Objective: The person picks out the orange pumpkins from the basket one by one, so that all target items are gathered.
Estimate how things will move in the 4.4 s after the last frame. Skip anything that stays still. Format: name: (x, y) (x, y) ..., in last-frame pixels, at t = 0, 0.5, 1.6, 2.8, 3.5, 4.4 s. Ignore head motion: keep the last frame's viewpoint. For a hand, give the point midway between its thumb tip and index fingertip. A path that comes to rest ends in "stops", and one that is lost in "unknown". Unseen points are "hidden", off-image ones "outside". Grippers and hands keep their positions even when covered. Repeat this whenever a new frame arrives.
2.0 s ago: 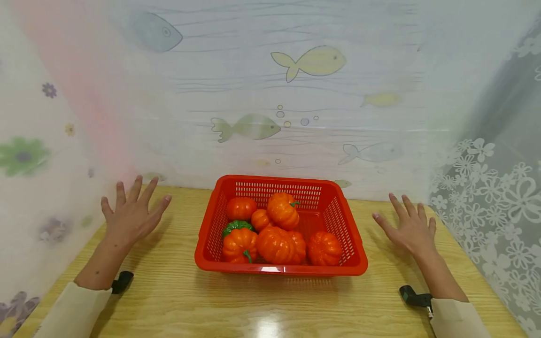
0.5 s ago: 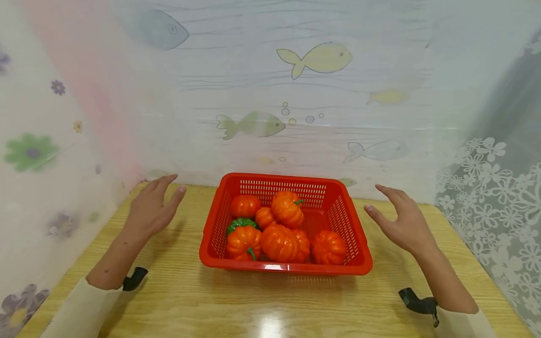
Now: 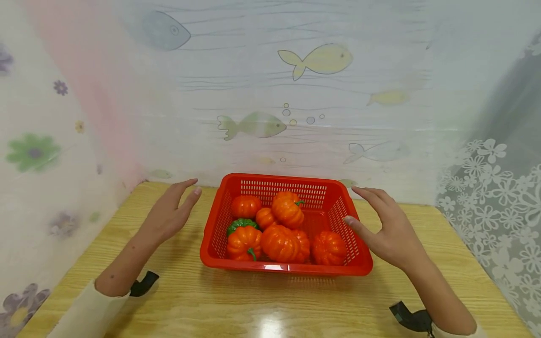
orange toy pumpkin: (280, 243) (280, 243) (280, 243) (287, 247) (315, 237) (355, 210)
left hand: (197, 186) (211, 190) (217, 198) stops
right hand: (345, 205) (316, 220) (276, 244) (284, 250) (313, 234) (356, 211)

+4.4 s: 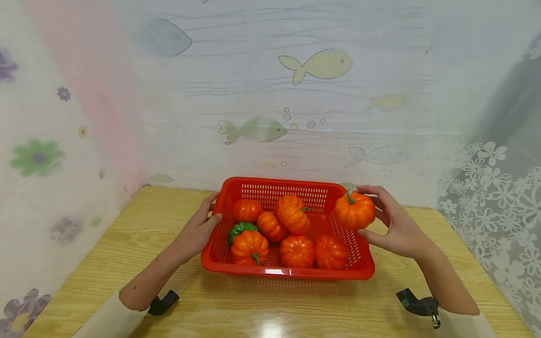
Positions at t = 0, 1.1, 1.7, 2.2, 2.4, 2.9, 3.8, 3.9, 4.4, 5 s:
orange toy pumpkin: (354, 211) (370, 209) (364, 213) stops
right hand: (356, 212) (368, 210) (363, 214) (363, 213) (365, 211) (358, 204) (317, 210) (313, 211) (293, 213) (287, 213)

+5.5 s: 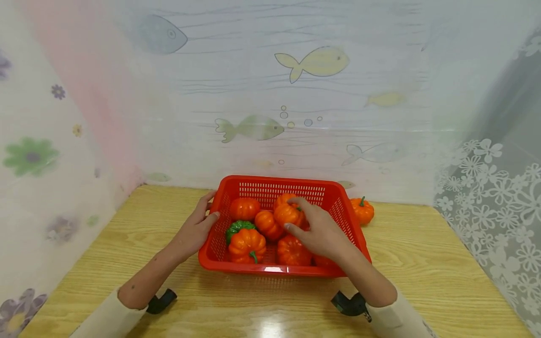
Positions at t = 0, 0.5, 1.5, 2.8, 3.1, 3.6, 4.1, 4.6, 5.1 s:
orange toy pumpkin: (289, 214) (299, 213) (341, 203) (386, 196) (389, 198) (387, 206) (386, 211) stops
right hand: (284, 214) (293, 214) (335, 204) (380, 195) (384, 199) (382, 207) (381, 212) (380, 211) (381, 202)

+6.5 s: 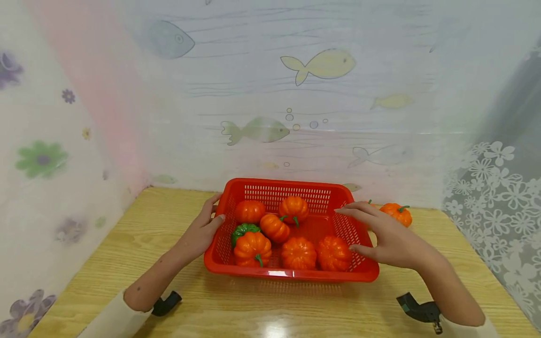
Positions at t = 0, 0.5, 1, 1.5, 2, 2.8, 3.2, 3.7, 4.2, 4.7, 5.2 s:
orange toy pumpkin: (334, 253) (334, 253) (334, 253) (333, 253) (332, 246) (349, 223) (362, 215) (377, 209) (395, 203) (409, 199) (420, 201)
right hand: (340, 230) (329, 248) (329, 252) (330, 253) (326, 244) (344, 223) (356, 217) (371, 211) (386, 204) (403, 198) (410, 197)

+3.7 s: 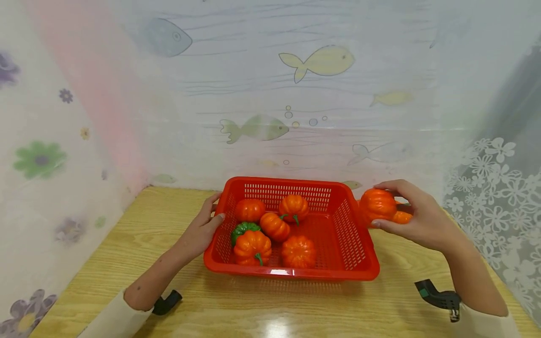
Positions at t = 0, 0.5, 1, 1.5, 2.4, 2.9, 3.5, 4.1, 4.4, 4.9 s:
orange toy pumpkin: (378, 207) (395, 201) (410, 196) (421, 198) (434, 206) (428, 213) (424, 215) stops
right hand: (371, 208) (387, 201) (404, 195) (410, 195) (427, 201) (421, 209) (416, 211) (417, 203) (412, 196) (397, 190)

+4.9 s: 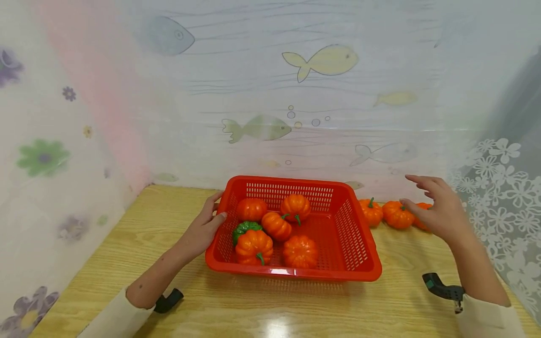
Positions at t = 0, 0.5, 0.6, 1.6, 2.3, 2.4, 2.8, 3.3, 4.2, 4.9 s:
orange toy pumpkin: (300, 252) (300, 252) (300, 252) (300, 252) (300, 252) (300, 252) (300, 252) (299, 252) (299, 251) (311, 235)
right hand: (401, 190) (376, 193) (372, 194) (330, 218) (310, 232) (307, 233) (298, 242) (294, 244) (294, 239) (306, 228)

